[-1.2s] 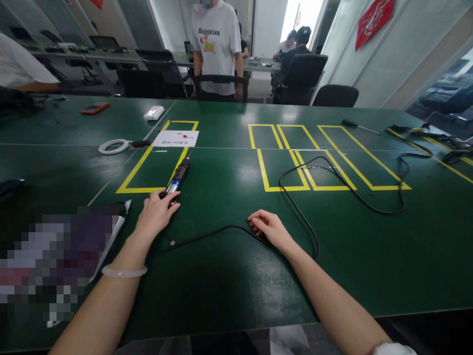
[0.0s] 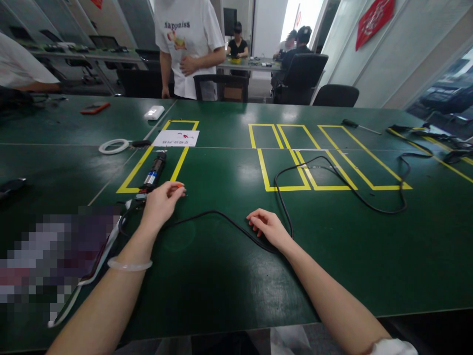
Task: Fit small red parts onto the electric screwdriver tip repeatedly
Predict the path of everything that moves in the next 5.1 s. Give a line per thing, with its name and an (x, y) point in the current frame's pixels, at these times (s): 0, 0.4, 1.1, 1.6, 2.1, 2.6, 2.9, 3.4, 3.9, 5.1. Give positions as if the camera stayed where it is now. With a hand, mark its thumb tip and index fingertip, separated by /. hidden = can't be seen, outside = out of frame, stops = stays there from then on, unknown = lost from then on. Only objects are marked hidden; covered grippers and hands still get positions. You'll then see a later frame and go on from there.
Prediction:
black corded electric screwdriver: (152, 176) (152, 176) (152, 176) (153, 176) (187, 186) (234, 204) (233, 204) (233, 205) (233, 203) (153, 182)
small red part: (181, 185) (241, 220) (245, 223) (245, 220) (249, 216) (243, 224) (239, 225) (238, 225) (236, 227) (151, 201)
left hand: (183, 189)/(182, 186) (240, 216)/(245, 206) (246, 224)/(244, 222) (163, 194)/(147, 182) (190, 210)/(183, 190) (234, 233)/(232, 207) (236, 233)/(233, 206) (236, 232)/(233, 206) (238, 227)/(232, 205) (157, 201)/(146, 191)
right hand: (250, 218)/(247, 220) (246, 217)/(243, 221) (248, 222)/(249, 220) (248, 221)/(245, 215) (249, 219)/(248, 214) (245, 227)/(245, 223) (243, 227)/(240, 224) (241, 228)/(239, 230) (244, 228)/(239, 225) (253, 218)/(251, 221)

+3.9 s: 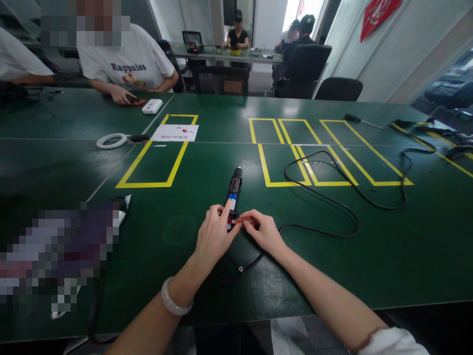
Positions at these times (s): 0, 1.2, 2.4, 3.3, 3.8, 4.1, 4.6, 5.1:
black corded electric screwdriver: (233, 198) (152, 177) (153, 176) (153, 176) (184, 186) (223, 198) (230, 199) (229, 199)
small red part: (236, 222) (151, 196) (243, 211) (242, 211) (242, 208) (236, 219) stops
left hand: (238, 222)/(232, 201) (157, 196)/(145, 186) (241, 209)/(241, 210) (164, 195)/(146, 183) (191, 209)/(183, 191) (227, 227)/(222, 199) (235, 228)/(232, 200) (237, 225)/(231, 201)
right hand: (244, 223)/(239, 220) (253, 213)/(251, 216) (244, 211)/(245, 208) (243, 215)/(244, 210) (244, 212)/(245, 208) (240, 222)/(239, 217) (241, 225)/(240, 221) (245, 224)/(238, 217)

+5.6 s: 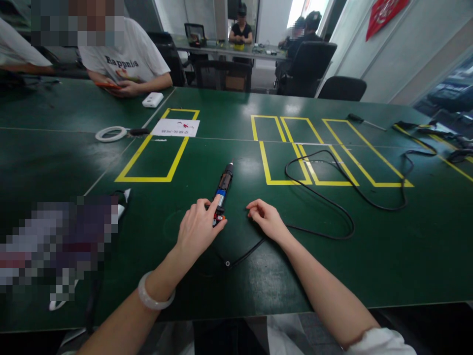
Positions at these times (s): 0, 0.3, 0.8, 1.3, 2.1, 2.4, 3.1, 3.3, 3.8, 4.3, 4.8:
black corded electric screwdriver: (222, 193) (178, 179) (151, 172) (150, 172) (150, 172) (150, 172) (159, 174) (178, 179) (231, 195) stops
small red part: (220, 218) (176, 202) (151, 191) (181, 199) (242, 215) (241, 212) (242, 211) (247, 207) (242, 214) (239, 216) (238, 218)
left hand: (223, 219)/(219, 197) (182, 202)/(174, 184) (158, 192)/(146, 184) unknown
right hand: (252, 213)/(247, 210) (251, 211)/(248, 210) (248, 214)/(245, 214) (247, 213)/(244, 213) (243, 214)/(245, 211) (244, 214)/(245, 208) (244, 212)/(244, 208) (248, 209)/(248, 205) (245, 218)/(242, 213) (245, 221)/(243, 218) (248, 216)/(242, 215)

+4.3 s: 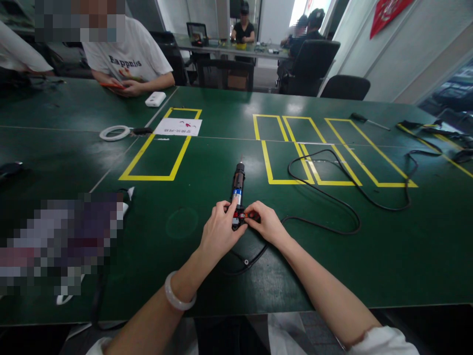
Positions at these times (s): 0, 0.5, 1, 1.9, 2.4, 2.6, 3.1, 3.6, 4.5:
black corded electric screwdriver: (237, 194) (237, 193) (233, 192) (159, 172) stops
small red part: (242, 215) (240, 216) (232, 216) (157, 190) (156, 189) (178, 191) (241, 198) (248, 205) (248, 207)
left hand: (243, 225)/(238, 197) (244, 219)/(236, 196) (236, 219)/(231, 195) (166, 190)/(155, 174) (163, 190)/(150, 185) (161, 186)/(150, 187) (241, 196)/(239, 196) (246, 205)/(249, 202) (246, 210)/(249, 206)
right hand: (247, 220)/(246, 217) (250, 215)/(245, 214) (253, 211)/(248, 212) (251, 213)/(246, 216) (250, 213)/(246, 215) (250, 213)/(246, 216) (249, 210)/(247, 208) (249, 210)/(251, 204) (251, 209)/(251, 205)

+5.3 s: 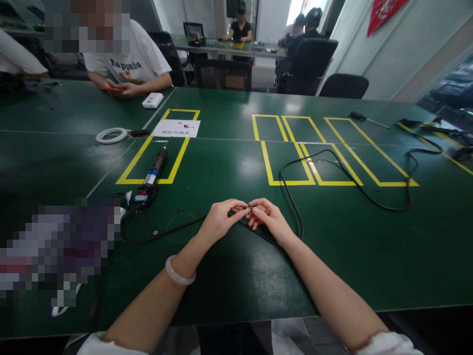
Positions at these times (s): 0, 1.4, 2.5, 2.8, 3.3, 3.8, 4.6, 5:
black corded electric screwdriver: (153, 175) (207, 184) (241, 192) (241, 192) (234, 190) (185, 179) (159, 173) (160, 173)
small red part: (249, 210) (247, 210) (245, 211) (244, 213) (233, 212) (180, 200) (158, 192) (217, 186)
left hand: (247, 211)/(249, 208) (212, 207)/(203, 188) (245, 219)/(238, 195) (247, 215)/(238, 195) (235, 214)/(230, 193) (184, 201)/(178, 185) (162, 194)/(153, 193) (214, 189)/(215, 188)

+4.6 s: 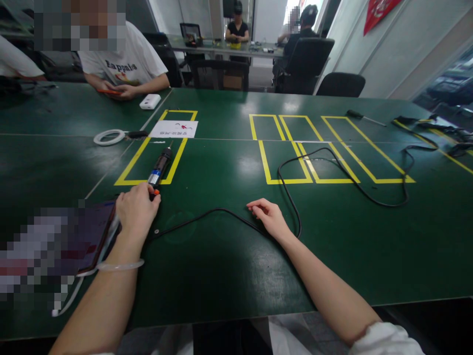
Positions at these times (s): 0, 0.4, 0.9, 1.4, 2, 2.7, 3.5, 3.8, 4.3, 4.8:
black corded electric screwdriver: (156, 174) (156, 173) (156, 173) (156, 173) (156, 173) (163, 174) (237, 189) (237, 188) (236, 188) (228, 189)
small red part: (156, 192) (214, 186) (243, 208) (246, 210) (245, 208) (246, 207) (248, 210) (245, 209) (240, 209) (226, 211)
left hand: (159, 194)/(151, 193) (211, 188)/(212, 187) (240, 203)/(244, 204) (245, 213)/(247, 209) (237, 202)/(241, 205) (170, 195)/(158, 184) (239, 217)/(235, 194) (240, 217)/(235, 194) (242, 214)/(234, 192) (229, 213)/(224, 192)
right hand: (253, 207)/(247, 207) (251, 207)/(246, 208) (246, 214)/(247, 207) (250, 206)/(247, 212) (247, 214)/(248, 207) (247, 212)/(249, 206) (250, 214)/(251, 211) (247, 214)/(246, 211) (248, 217)/(239, 208) (253, 209)/(247, 200)

